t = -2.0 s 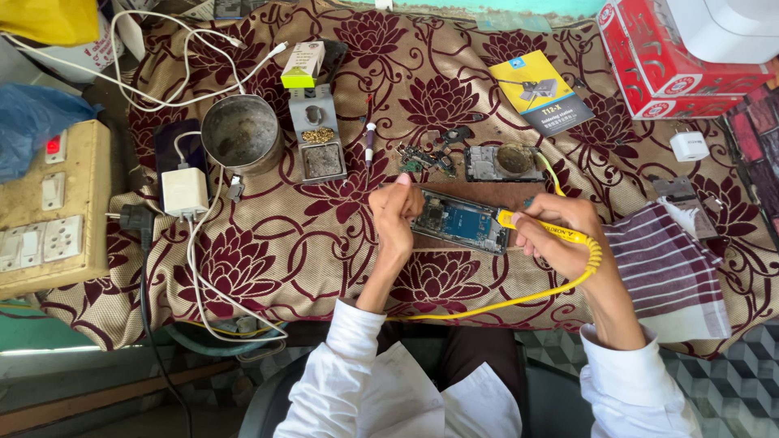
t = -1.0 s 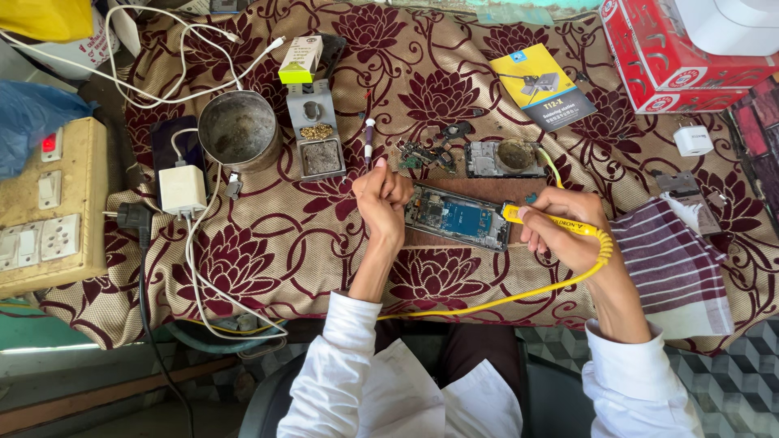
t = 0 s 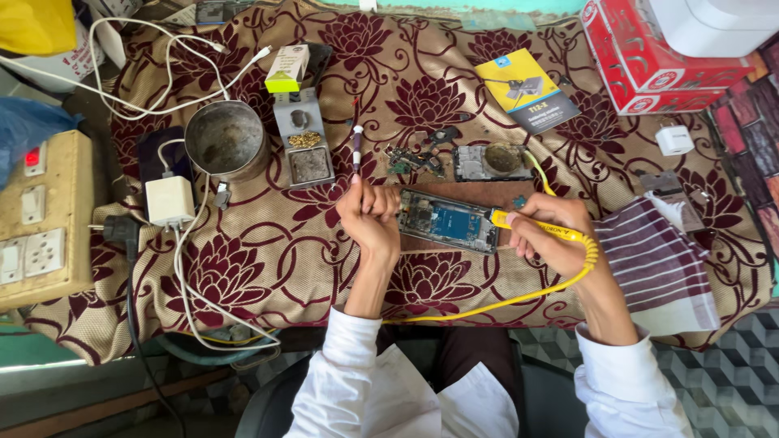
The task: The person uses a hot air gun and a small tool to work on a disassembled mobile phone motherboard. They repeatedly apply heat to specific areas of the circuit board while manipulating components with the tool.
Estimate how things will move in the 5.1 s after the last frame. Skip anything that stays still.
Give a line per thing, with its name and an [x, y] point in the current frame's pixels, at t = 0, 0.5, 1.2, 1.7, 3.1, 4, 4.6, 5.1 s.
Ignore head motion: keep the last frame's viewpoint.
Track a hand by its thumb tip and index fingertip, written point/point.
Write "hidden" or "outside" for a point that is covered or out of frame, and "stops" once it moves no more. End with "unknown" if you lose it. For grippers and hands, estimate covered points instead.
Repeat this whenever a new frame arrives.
left hand: [354, 177]/[364, 211] [379, 209]/[386, 245] [389, 208]/[391, 245] stops
right hand: [515, 220]/[518, 231] [516, 219]/[520, 230] [505, 228]/[508, 229] [517, 211]/[519, 222] [519, 212]/[522, 227] [519, 199]/[518, 217] [513, 208]/[515, 222] [513, 215]/[512, 219]

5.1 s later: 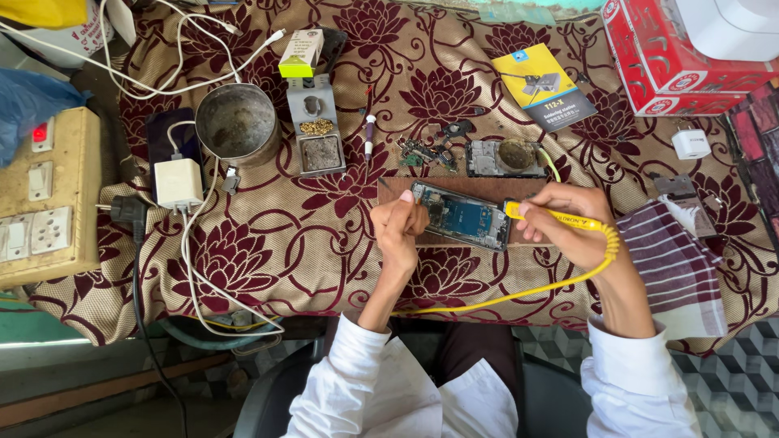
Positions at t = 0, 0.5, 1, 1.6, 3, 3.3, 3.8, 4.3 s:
yellow soldering iron: [533, 213] [535, 207] [533, 213] [526, 221] [504, 243] [495, 253] [501, 244] [498, 252]
right hand: [526, 211]/[525, 215] [532, 197]/[530, 214] [526, 209]/[526, 219] [521, 220]/[521, 230] [499, 245]/[501, 246] [487, 258]/[489, 253] [496, 248]/[499, 248] [495, 256]/[500, 255]

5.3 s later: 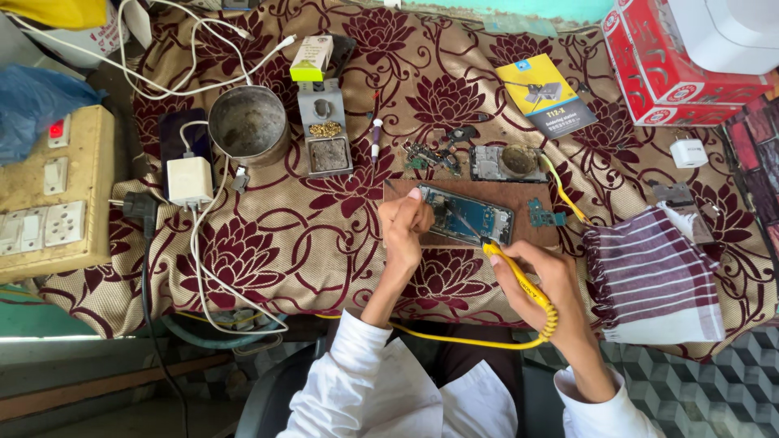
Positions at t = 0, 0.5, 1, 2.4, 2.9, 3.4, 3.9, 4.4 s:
yellow soldering iron: [499, 255] [516, 248] [524, 246] [512, 259] [516, 262] [528, 261] stops
right hand: [495, 259]/[497, 258] [514, 252]/[514, 252] [528, 249]/[523, 245] [514, 269]/[514, 252] [523, 272]/[520, 259] [544, 267]/[534, 270] stops

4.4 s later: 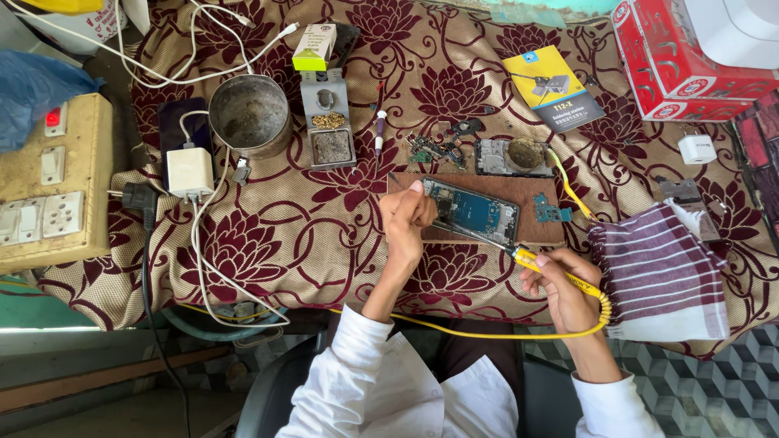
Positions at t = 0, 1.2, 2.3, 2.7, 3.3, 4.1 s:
yellow soldering iron: [528, 259] [527, 260] [534, 237] [532, 238] [534, 234] [516, 249]
right hand: [542, 262]/[534, 267] [542, 263]/[533, 265] [547, 237]/[537, 236] [542, 238]/[534, 239] [544, 229]/[536, 243] [518, 258]/[513, 252]

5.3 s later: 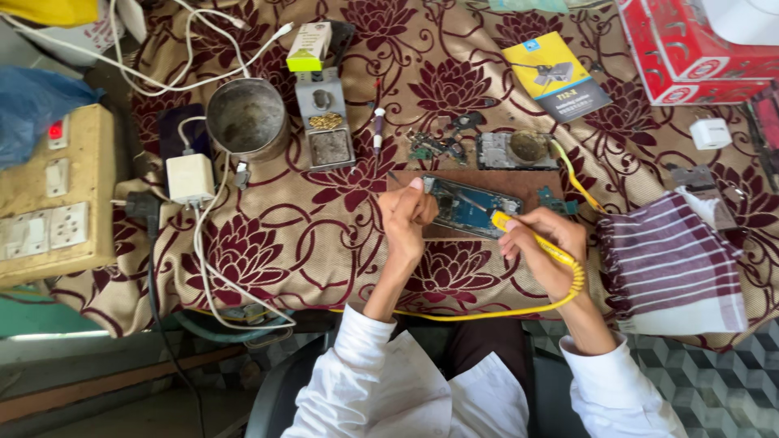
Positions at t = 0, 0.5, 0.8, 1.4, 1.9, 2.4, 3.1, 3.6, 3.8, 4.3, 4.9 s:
yellow soldering iron: [511, 226] [531, 234] [531, 233] [523, 234] [504, 249] [512, 240] [542, 211] [542, 217] [542, 219] [536, 218] [538, 236]
right hand: [514, 228]/[508, 227] [541, 231]/[536, 239] [541, 230]/[535, 242] [526, 235]/[521, 240] [496, 252]/[502, 250] [513, 244]/[513, 250] [545, 208]/[539, 216] [539, 216]/[537, 223] [542, 218]/[538, 224] [534, 221]/[529, 218] [542, 234]/[536, 234]

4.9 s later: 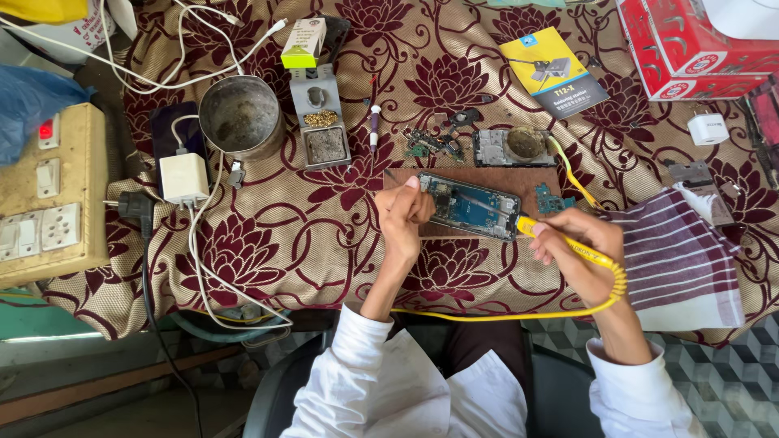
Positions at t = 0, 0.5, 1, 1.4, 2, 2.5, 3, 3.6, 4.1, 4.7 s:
yellow soldering iron: [538, 231] [524, 239] [510, 242] [523, 234] [506, 255] [515, 248] [520, 240] [519, 237] [533, 262] [530, 274]
right hand: [542, 230]/[536, 230] [529, 243]/[525, 241] [511, 243]/[509, 252] [529, 231]/[525, 241] [502, 260]/[507, 253] [519, 250]/[513, 254] [528, 237]/[521, 249] [525, 238]/[520, 237] [547, 272]/[542, 261] [539, 281]/[536, 270]

